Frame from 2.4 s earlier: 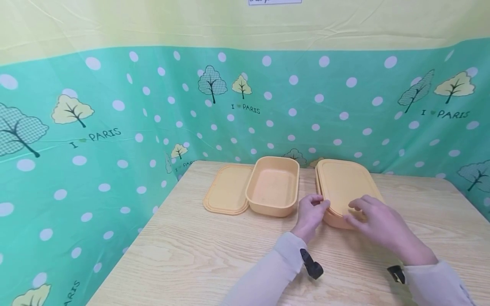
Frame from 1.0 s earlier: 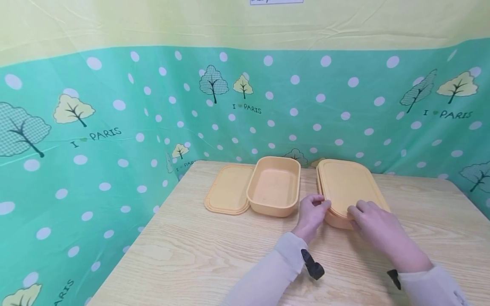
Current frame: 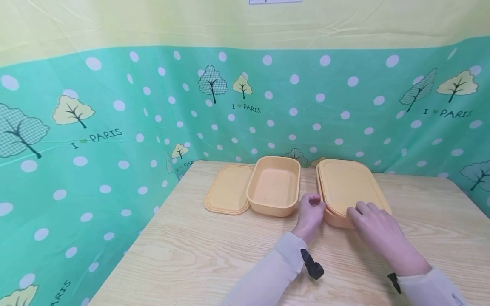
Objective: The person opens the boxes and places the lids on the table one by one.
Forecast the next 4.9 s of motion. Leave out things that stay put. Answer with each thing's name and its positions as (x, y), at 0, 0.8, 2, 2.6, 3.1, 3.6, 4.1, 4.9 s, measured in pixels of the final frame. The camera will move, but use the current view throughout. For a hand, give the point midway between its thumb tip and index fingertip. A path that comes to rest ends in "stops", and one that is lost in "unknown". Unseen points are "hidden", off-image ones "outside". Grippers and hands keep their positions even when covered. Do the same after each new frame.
large orange plastic lid: (352, 187) (353, 186) (353, 183) (354, 180) (354, 176) (357, 173) (360, 172) (368, 172)
right hand: (355, 222) (356, 220) (359, 218) (365, 211) (369, 210) (371, 205) (375, 203) (385, 199)

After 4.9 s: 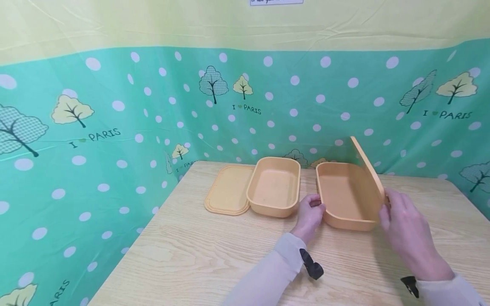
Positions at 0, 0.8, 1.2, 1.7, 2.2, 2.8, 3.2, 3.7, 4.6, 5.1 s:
large orange plastic lid: (369, 173) (376, 174) (379, 174) (383, 174) (387, 174) (393, 174) (396, 175) (398, 175) (400, 178) (401, 180)
right hand: (387, 200) (394, 198) (398, 198) (402, 198) (407, 197) (416, 198) (421, 199) (426, 200) (430, 202) (431, 203)

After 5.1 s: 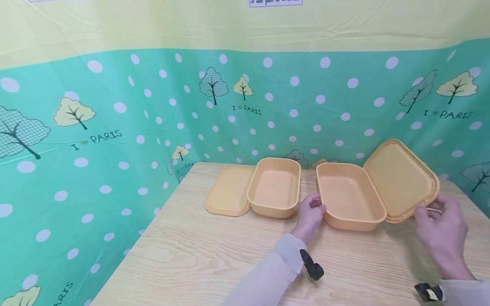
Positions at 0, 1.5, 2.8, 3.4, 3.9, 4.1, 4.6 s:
large orange plastic lid: (401, 180) (398, 186) (396, 188) (398, 189) (401, 190) (402, 191) (406, 193)
right hand: (431, 203) (425, 206) (426, 205) (434, 205) (440, 207) (442, 208) (449, 211)

